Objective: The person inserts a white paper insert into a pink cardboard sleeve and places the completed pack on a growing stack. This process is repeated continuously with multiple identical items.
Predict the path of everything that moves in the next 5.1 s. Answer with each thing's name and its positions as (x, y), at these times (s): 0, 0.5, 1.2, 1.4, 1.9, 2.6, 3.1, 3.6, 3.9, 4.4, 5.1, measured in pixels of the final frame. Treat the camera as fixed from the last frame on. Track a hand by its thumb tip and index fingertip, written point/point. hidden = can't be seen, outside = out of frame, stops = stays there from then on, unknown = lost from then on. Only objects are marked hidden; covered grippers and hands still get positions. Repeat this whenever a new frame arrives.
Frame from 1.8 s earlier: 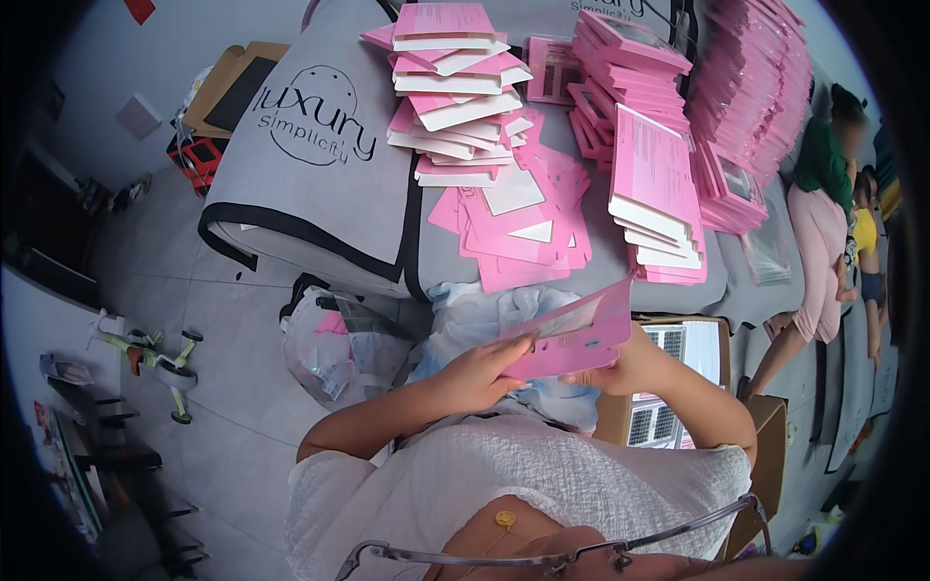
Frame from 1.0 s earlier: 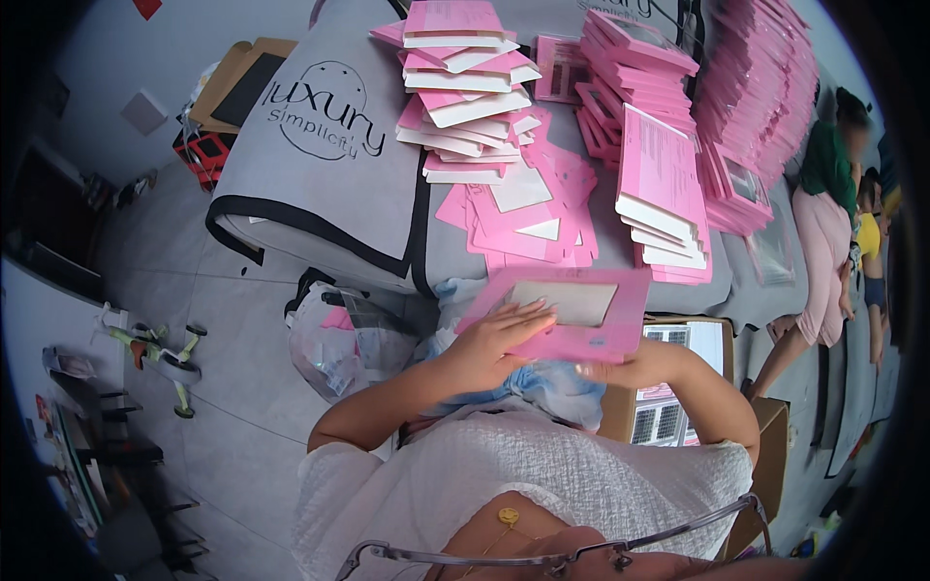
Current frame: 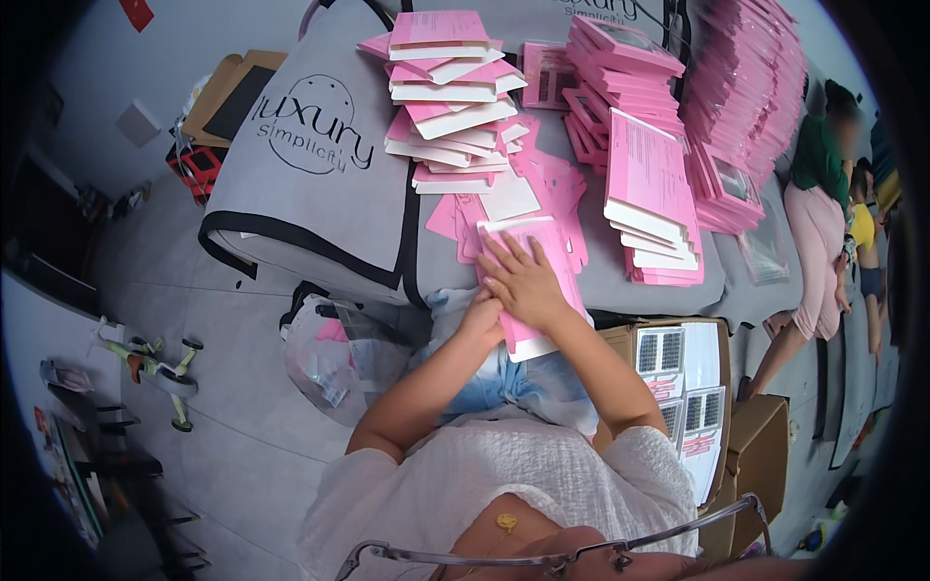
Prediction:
pink windowed cardboard sleeve: (532, 286) (529, 294) (648, 158) stops
pink windowed cardboard sleeve: (510, 196) (510, 196) (509, 208) (505, 233) (491, 256) (494, 274) (506, 260) (552, 279) (537, 302) (569, 340) (530, 265)
left hand: (511, 287)/(514, 269) (501, 299)/(505, 284) (525, 257)/(516, 217) (517, 293)/(514, 264) (488, 280)/(479, 257) (487, 298)/(512, 287) (520, 317)/(519, 292) (511, 352)/(526, 278) (511, 360)/(538, 304) (523, 382)/(559, 327) (510, 279)/(517, 260)
right hand: (493, 285)/(487, 252) (571, 303)/(590, 269) (645, 230)/(650, 217) (567, 289)/(569, 288) (555, 330)/(552, 308) (514, 330)/(550, 287) (560, 318)/(609, 267) (567, 341)/(557, 316) (563, 368)/(550, 354) (570, 385)/(544, 367) (509, 281)/(506, 247)

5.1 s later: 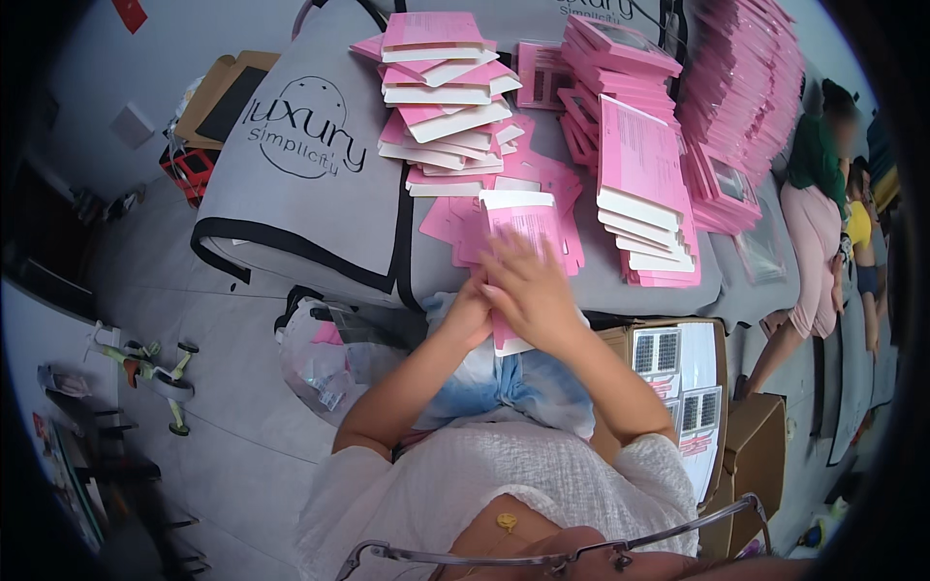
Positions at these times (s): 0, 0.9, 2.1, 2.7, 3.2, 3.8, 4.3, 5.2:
pink windowed cardboard sleeve: (523, 269) (600, 197) (637, 157) stops
pink windowed cardboard sleeve: (516, 189) (516, 189) (480, 263) (483, 285) (495, 264) (551, 313) (552, 301) (549, 258)
left hand: (503, 282)/(510, 262) (493, 246)/(509, 223) (455, 281)/(471, 259) (474, 305)/(496, 295) (510, 317)/(507, 295) (509, 364)/(527, 292) (522, 316)/(525, 300) (481, 259)/(504, 246)
right hand: (502, 285)/(499, 251) (642, 228)/(657, 205) (542, 338)/(535, 305) (498, 344)/(525, 301) (543, 324)/(590, 269) (561, 379)/(551, 350) (588, 283)/(584, 255) (598, 285)/(615, 252)

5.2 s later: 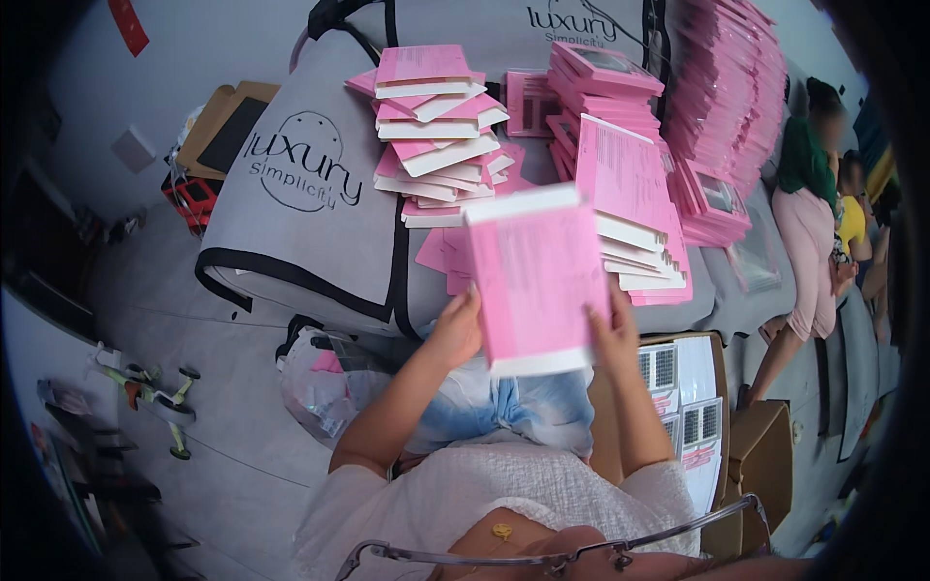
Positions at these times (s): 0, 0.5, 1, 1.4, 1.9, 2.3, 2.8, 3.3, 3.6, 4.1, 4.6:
pink windowed cardboard sleeve: (538, 282) (621, 170) (670, 190) (653, 187) stops
pink windowed cardboard sleeve: (512, 223) (512, 223) (512, 223) (512, 223) (511, 271) (503, 270) (496, 304) (481, 293) (487, 290) (542, 292) (539, 307)
stack of pink sleeves with white flaps: (639, 251) (632, 249) (666, 260) (658, 257) stops
left hand: (473, 287)/(496, 273) (574, 152)/(563, 160) (652, 198)/(641, 201) (568, 198)/(554, 188) (525, 321)/(511, 291) (481, 298)/(502, 280) (466, 321)/(497, 309) (489, 322)/(500, 306) (491, 323)/(495, 308) (515, 358)/(504, 292) (509, 366)/(536, 314)
right hand: (588, 305)/(604, 273) (673, 180)/(676, 180) (718, 203)/(698, 213) (670, 252)/(666, 237) (535, 305)/(550, 293) (538, 346)/(527, 326) (520, 372)/(529, 338) (506, 347)/(538, 310) (512, 345)/(549, 308) (565, 327)/(560, 290) (556, 365)/(545, 348)

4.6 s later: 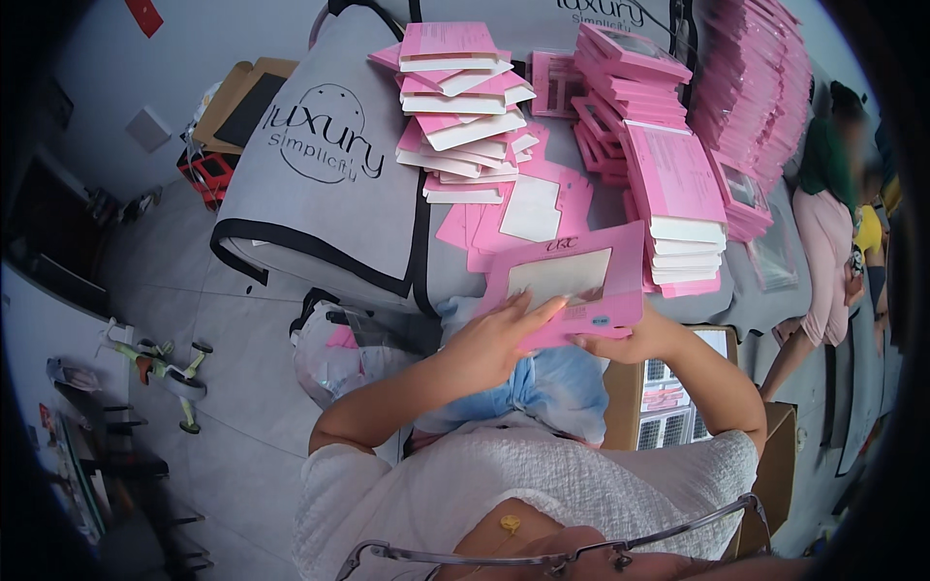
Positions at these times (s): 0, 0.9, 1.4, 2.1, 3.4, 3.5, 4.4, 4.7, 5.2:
pink windowed cardboard sleeve: (564, 288) (529, 294) (620, 207) hidden hidden hidden hidden hidden hidden
pink windowed cardboard sleeve: (530, 208) (530, 208) (530, 208) (540, 270) (514, 280) (511, 278) (566, 273) (528, 288) (564, 291)
left hand: (528, 347)/(559, 295) (502, 291)/(508, 281) (516, 243)/(537, 224) (542, 331)/(537, 296) (478, 287)/(499, 274) (482, 288)/(504, 276) (520, 312)/(519, 279) (486, 321)/(507, 274) (509, 332)/(536, 289)
right hand: (577, 349)/(567, 330) (538, 276)/(542, 248) (666, 236)/(684, 212) (565, 313)/(584, 303) (536, 343)/(556, 303) (529, 341)/(559, 294) (586, 280)/(596, 243) (555, 278)/(571, 256) (565, 291)/(573, 299)

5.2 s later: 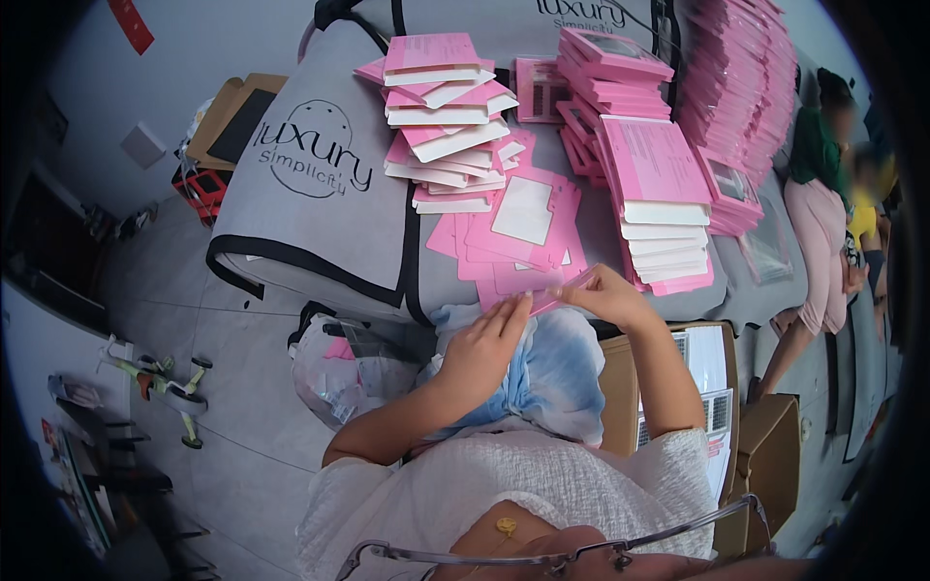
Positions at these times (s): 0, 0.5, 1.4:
pink windowed cardboard sleeve: (552, 295) (535, 299) (538, 274)
left hand: (499, 337)/(524, 293) (536, 343)/(535, 292) (508, 259)/(523, 256)
right hand: (554, 295)/(562, 302) (554, 319)/(544, 293) (550, 203)/(574, 187)

